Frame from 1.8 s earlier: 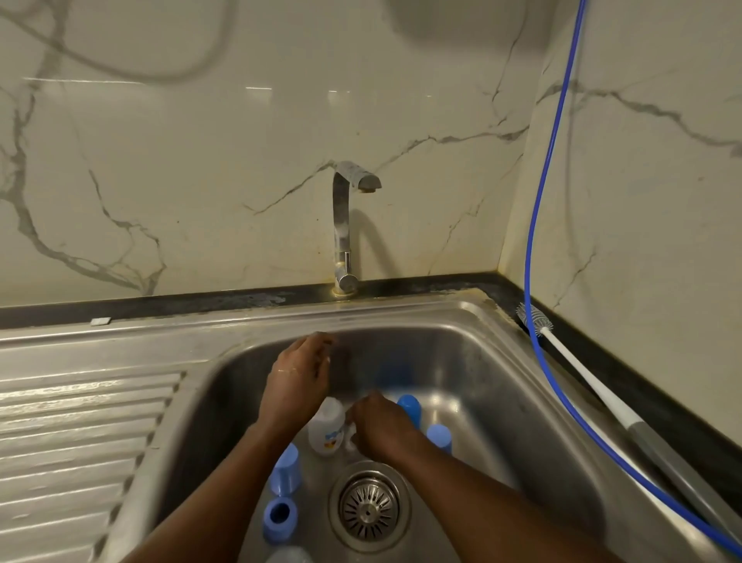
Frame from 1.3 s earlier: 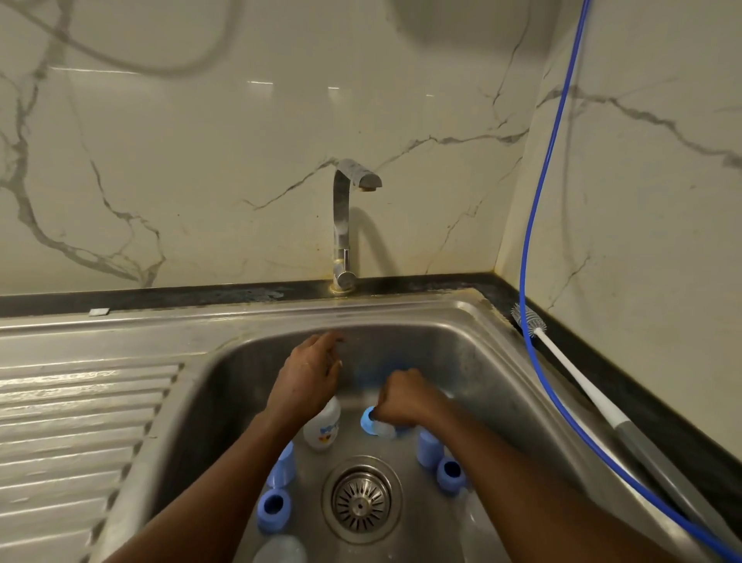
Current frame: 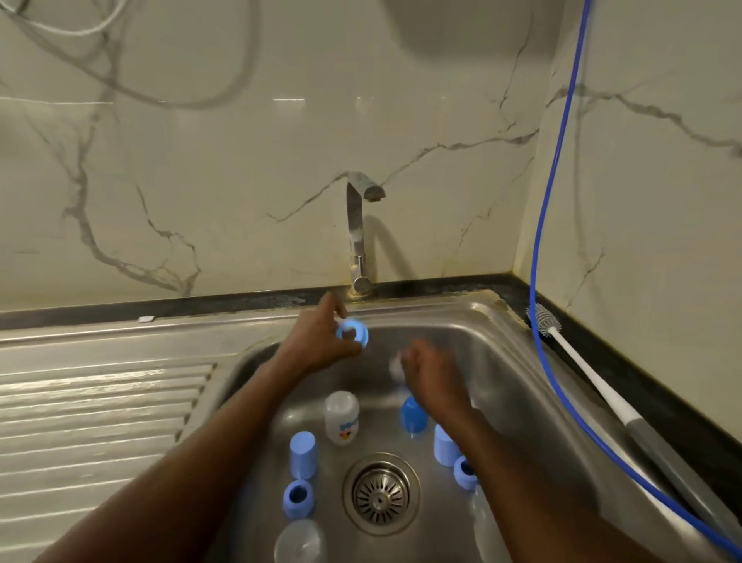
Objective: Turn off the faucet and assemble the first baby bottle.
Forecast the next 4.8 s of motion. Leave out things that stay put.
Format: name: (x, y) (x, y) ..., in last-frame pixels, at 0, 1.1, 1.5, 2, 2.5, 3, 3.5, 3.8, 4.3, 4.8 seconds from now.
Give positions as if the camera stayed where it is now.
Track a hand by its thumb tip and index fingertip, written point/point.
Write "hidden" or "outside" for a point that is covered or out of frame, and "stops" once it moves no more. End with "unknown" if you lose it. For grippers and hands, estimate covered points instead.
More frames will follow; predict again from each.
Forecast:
light blue screw collar ring: (352, 333) (351, 354) (358, 355) (363, 355) (358, 348) (358, 350) (361, 353) (361, 349) (367, 343) (356, 351)
clear silicone nipple: (398, 368) (377, 375) (371, 371) (351, 356) (340, 348) (340, 351) (345, 353) (347, 350) (352, 344) (341, 351)
left hand: (361, 347)/(347, 318) (349, 363)/(346, 346) (357, 363)/(360, 349) (365, 362)/(357, 350) (347, 352)/(352, 348) (341, 352)/(344, 355) (344, 352)/(346, 357) (346, 349)/(346, 353) (354, 343)/(351, 343) (340, 349)/(340, 353)
right hand: (403, 357)/(406, 368) (375, 358)/(385, 352) (365, 363)/(366, 355) (372, 354)/(373, 342) (366, 351)/(364, 342) (345, 366)/(345, 341) (347, 370)/(351, 340) (346, 362)/(351, 336) (351, 356)/(355, 328) (344, 369)/(343, 342)

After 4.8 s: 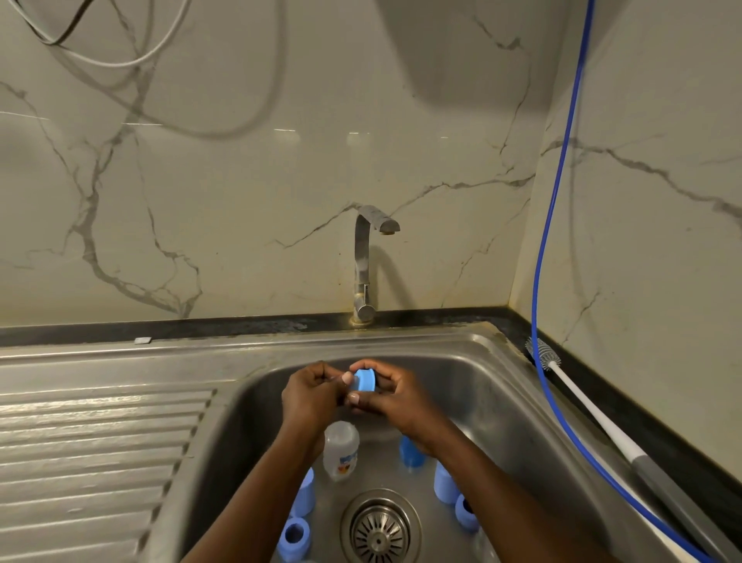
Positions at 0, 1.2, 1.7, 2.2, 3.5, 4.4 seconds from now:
light blue screw collar ring: (364, 381) (368, 386) (368, 389) (335, 355) (367, 369) (380, 382)
clear silicone nipple: (351, 380) (368, 371) (371, 364) (417, 336) (368, 368) (367, 385)
left hand: (346, 378)/(346, 382) (358, 369)/(369, 370) (366, 380)/(366, 362) (350, 371)/(340, 342) (353, 369)/(362, 362) (355, 381)/(365, 385)
right hand: (351, 398)/(349, 370) (349, 393)/(365, 363) (367, 367)/(367, 351) (406, 347)/(409, 328) (365, 361)/(378, 365) (375, 391)/(361, 367)

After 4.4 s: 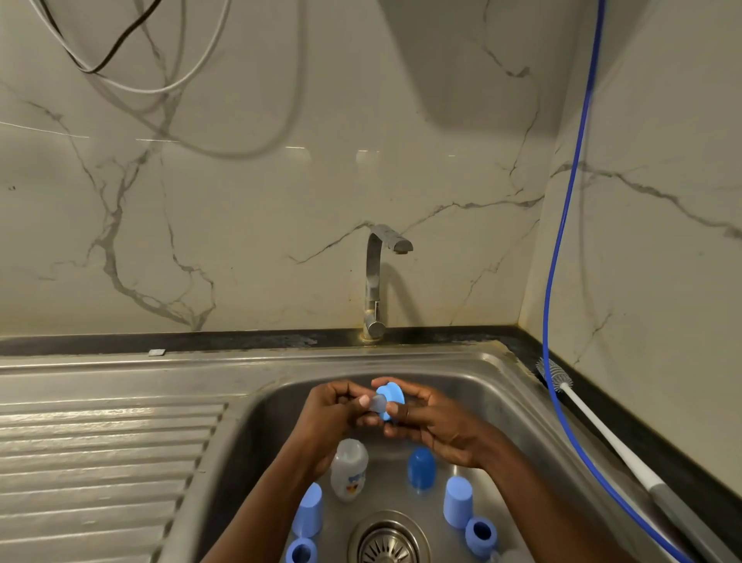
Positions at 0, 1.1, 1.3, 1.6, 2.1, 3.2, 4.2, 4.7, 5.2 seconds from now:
light blue screw collar ring: (391, 400) (377, 402) (376, 399) (373, 394) (376, 404) (397, 412) (441, 391) (437, 389) (412, 387)
clear silicone nipple: (378, 403) (363, 403) (362, 398) (361, 395) (362, 405) (376, 405) (440, 378) (442, 377) (433, 389)
baby bottle body with cartoon print: (349, 469) (349, 469) (349, 469) (349, 469) (349, 469) (349, 469) (360, 392) (364, 406) (303, 378)
left hand: (366, 399)/(376, 403) (354, 401)/(357, 405) (359, 397)/(360, 397) (360, 392)/(360, 394) (352, 405)/(357, 406) (383, 417)/(386, 395) (368, 404)/(356, 365) (364, 419)/(364, 371) (328, 408)/(313, 369)
right hand: (386, 409)/(372, 384) (375, 405)/(369, 383) (373, 399)/(369, 378) (366, 395)/(365, 374) (375, 403)/(364, 385) (394, 384)/(377, 413) (433, 395)/(435, 376) (420, 389)/(433, 374) (403, 400)/(417, 374)

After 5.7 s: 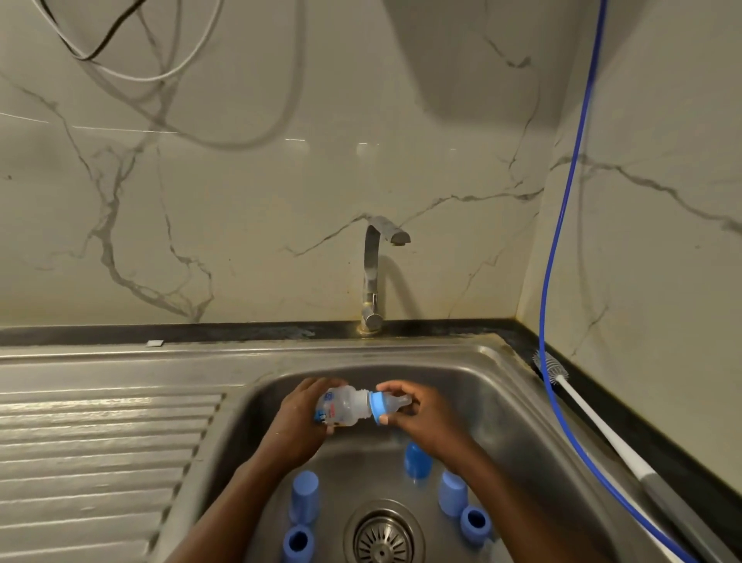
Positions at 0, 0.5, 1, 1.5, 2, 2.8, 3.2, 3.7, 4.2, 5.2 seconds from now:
light blue screw collar ring: (378, 406) (383, 412) (378, 410) (382, 409) (377, 409) (378, 403) (374, 405) (369, 404) (359, 400) (369, 405)
clear silicone nipple: (398, 403) (396, 412) (393, 408) (395, 410) (389, 408) (398, 398) (393, 400) (387, 402) (377, 399) hidden
bright blue domed bottle cap: (417, 461) (417, 461) (417, 461) (417, 461) (417, 461) (417, 461) (417, 461) (417, 461) (400, 424) (391, 404)
left hand: (333, 425)/(340, 382) (348, 429)/(357, 387) (344, 425)/(352, 383) (351, 424)/(361, 384) (348, 427)/(354, 383) (351, 426)/(355, 381) (348, 416)/(352, 375) (341, 420)/(342, 377) (329, 419)/(329, 376) (342, 422)/(346, 379)
right hand: (380, 418)/(377, 387) (383, 386)/(385, 401) (368, 412)/(371, 401) (382, 380)/(386, 394) (375, 391)/(380, 384) (371, 398)/(377, 395) (370, 388)/(372, 398) (411, 439)/(409, 427) (403, 433)/(396, 409) (386, 420)/(382, 384)

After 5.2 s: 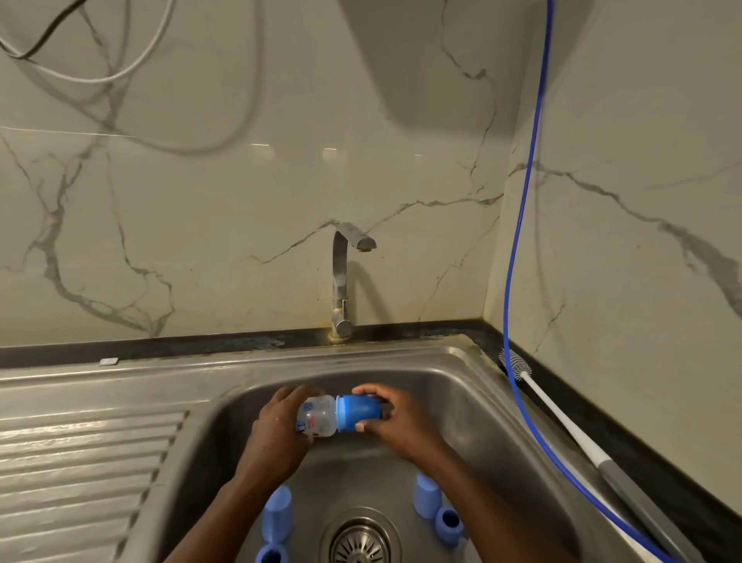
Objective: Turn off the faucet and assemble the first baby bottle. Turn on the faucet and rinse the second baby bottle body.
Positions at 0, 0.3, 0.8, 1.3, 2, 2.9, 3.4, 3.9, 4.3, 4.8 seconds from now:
light blue screw collar ring: (341, 413) (343, 415) (344, 419) (335, 435) hidden hidden hidden hidden hidden hidden
baby bottle body with cartoon print: (317, 416) (320, 417) (323, 421) (317, 437) (165, 356) (156, 369) stops
bright blue domed bottle cap: (363, 411) (364, 413) (364, 415) (354, 436) (156, 313) (151, 328) stops
left hand: (314, 433)/(317, 388) (317, 432)/(319, 390) (321, 430)/(319, 385) (326, 428)/(320, 390) (185, 358)/(154, 330) (165, 375)/(143, 335) (174, 357)/(144, 327) (296, 509)/(307, 483) (280, 449)/(286, 450) (348, 328)/(335, 311)
right hand: (358, 427)/(353, 391) (357, 428)/(354, 392) (352, 422)/(354, 393) (407, 361)/(404, 361) (321, 369)/(343, 348) (311, 392)/(322, 369) (335, 428)/(339, 400) (349, 492)/(349, 484) (290, 544)/(316, 537) (331, 431)/(342, 435)

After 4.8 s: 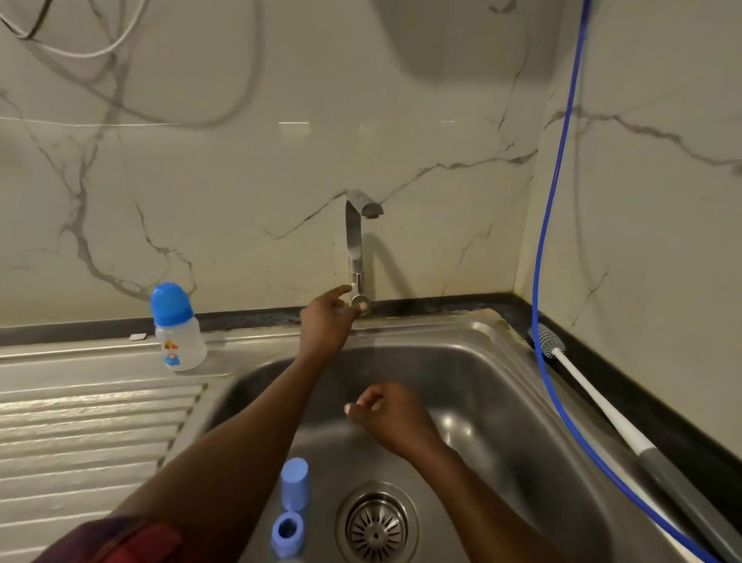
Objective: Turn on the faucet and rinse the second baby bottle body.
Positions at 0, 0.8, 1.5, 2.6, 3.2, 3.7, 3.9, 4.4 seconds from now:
plain translucent baby bottle body: outside outside outside (360, 362) (364, 365) (365, 357) (365, 352) (367, 376)
left hand: (364, 301)/(351, 285) (363, 276)/(354, 282) outside/(312, 558) (377, 396)/(354, 367) (389, 392)/(368, 365) (385, 391)/(369, 360) (380, 383)/(366, 358) (378, 389)/(377, 377)
right hand: (345, 405)/(356, 410) (376, 397)/(377, 371) (365, 410)/(361, 403) (365, 369)/(392, 333) (351, 368)/(371, 328) (354, 365)/(374, 325) (355, 366)/(374, 325) (356, 367)/(371, 336)

